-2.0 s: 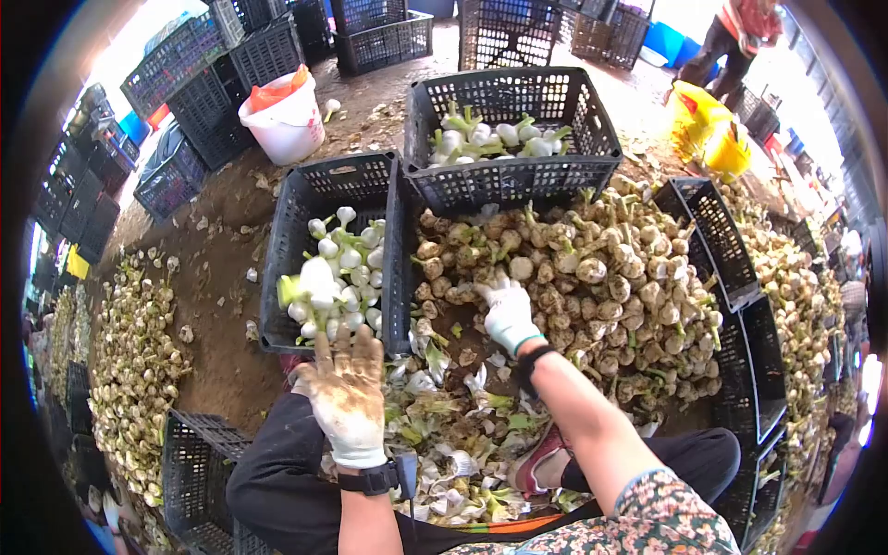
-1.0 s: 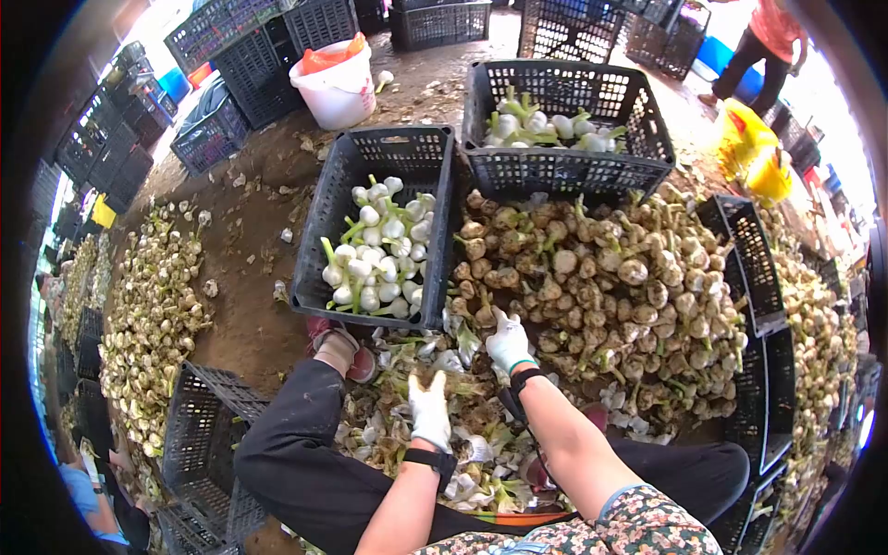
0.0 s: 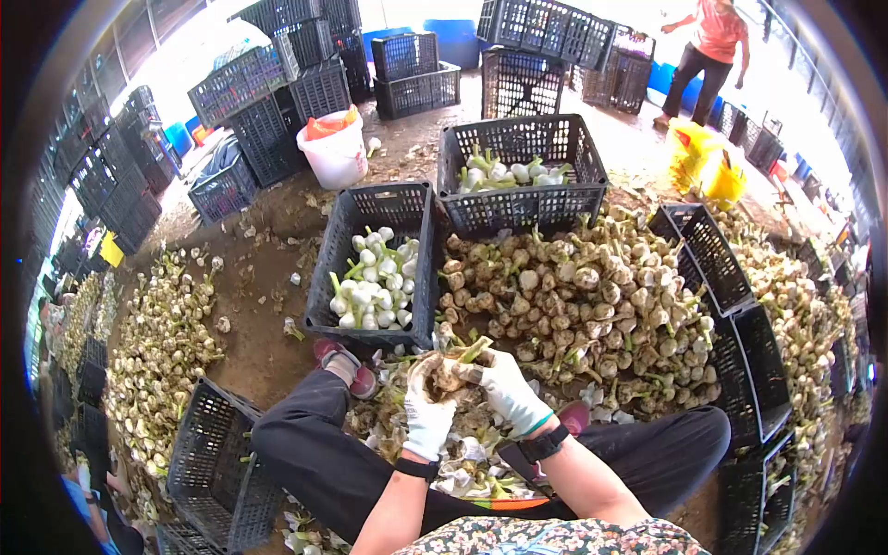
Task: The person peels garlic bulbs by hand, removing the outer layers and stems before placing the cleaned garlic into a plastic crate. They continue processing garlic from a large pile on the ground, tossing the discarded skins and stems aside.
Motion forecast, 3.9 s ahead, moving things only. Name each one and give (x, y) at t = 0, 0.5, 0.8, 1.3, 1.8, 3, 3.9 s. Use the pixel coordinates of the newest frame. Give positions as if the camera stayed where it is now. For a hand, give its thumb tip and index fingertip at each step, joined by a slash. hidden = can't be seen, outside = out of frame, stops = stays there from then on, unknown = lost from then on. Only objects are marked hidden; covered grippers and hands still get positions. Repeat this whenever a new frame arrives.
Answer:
garlic bulb with stem: (443, 375) (448, 390) (450, 402) (457, 420) (450, 426) (453, 393) hidden
left hand: (460, 391)/(434, 358) (453, 407)/(431, 372) (454, 409)/(439, 377) (464, 435)/(452, 389) (468, 442)/(452, 388) (463, 401)/(448, 372) (441, 383)/(419, 368)
right hand: (457, 367)/(452, 355) (484, 396)/(471, 373) (485, 407)/(474, 393) (528, 361)/(527, 356) (475, 422)/(472, 414) (463, 385)/(448, 372) (464, 349)/(465, 339)

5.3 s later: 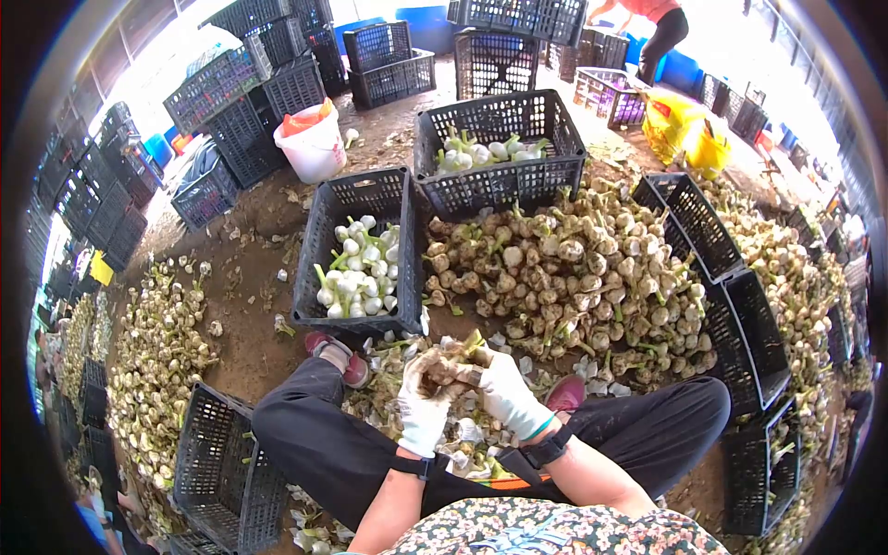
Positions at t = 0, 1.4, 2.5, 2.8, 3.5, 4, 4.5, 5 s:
garlic bulb with stem: (440, 369) (453, 386) (403, 330) hidden hidden hidden hidden hidden
garlic bulb with stem: hidden hidden hidden (574, 241) (477, 351) (471, 367) (465, 368) (470, 374)
left hand: (462, 382)/(437, 351) (467, 400)/(449, 353) (369, 332)/(390, 315) (397, 318)/(407, 304) (494, 369)/(467, 331) (485, 386)/(461, 345) (485, 387)/(449, 351) (481, 386)/(456, 354)
right hand: (454, 368)/(449, 355) (475, 380)/(465, 363) (511, 344)/(514, 332) (567, 252)/(568, 242) (486, 347)/(485, 336) (492, 366)/(484, 352) (495, 368)/(486, 346) (501, 374)/(497, 345)

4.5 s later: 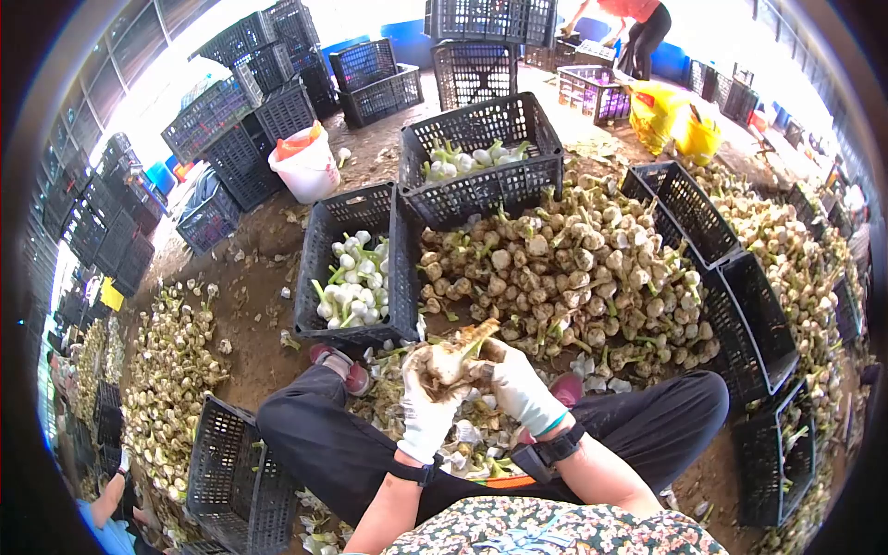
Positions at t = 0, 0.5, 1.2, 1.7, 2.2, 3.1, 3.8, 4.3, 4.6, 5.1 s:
garlic bulb with stem: (443, 366) (450, 372) (439, 374) (450, 385) (426, 382) (434, 377) (433, 373) (443, 375) (416, 368) (431, 348)
left hand: (465, 384)/(428, 351) (458, 382)/(436, 354) (421, 363)/(446, 358) (461, 398)/(446, 361) (420, 387)/(417, 358) (443, 386)/(432, 364) (418, 378)/(414, 364) (421, 376)/(426, 357) (400, 369)/(409, 349) (402, 342)/(417, 333)
right hand: (470, 365)/(462, 344) (480, 371)/(475, 344) (471, 374)/(465, 362) (497, 347)/(495, 339) (499, 359)/(498, 344) (460, 377)/(457, 363) (468, 359)/(465, 358) (491, 349)/(488, 346) (490, 372)/(487, 367) (533, 307)/(540, 300)

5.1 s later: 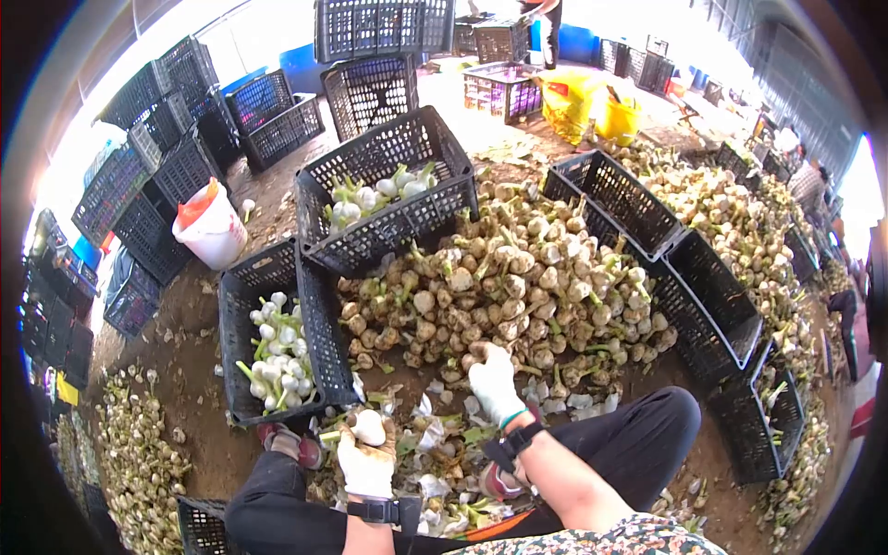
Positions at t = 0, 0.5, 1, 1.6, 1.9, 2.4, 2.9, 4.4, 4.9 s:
garlic bulb with stem: hidden (455, 260) (399, 408) (386, 448) (386, 463) (399, 471) (379, 479) (360, 476) (355, 462)
left hand: (337, 425)/(350, 414) (372, 342)/(360, 322) (425, 422)/(381, 390) (364, 452)/(389, 433) (370, 469)/(376, 445) (414, 490)/(387, 450) (380, 491)/(362, 456) (328, 482)/(340, 461) (329, 465)/(339, 444)
right hand: (467, 359)/(474, 347) (446, 265)/(443, 252) (407, 401)/(397, 394) (422, 440)/(409, 417) (416, 461)/(404, 452) (433, 430)/(429, 416) (460, 406)/(461, 393) (417, 437)/(413, 416) (397, 473)/(390, 446)

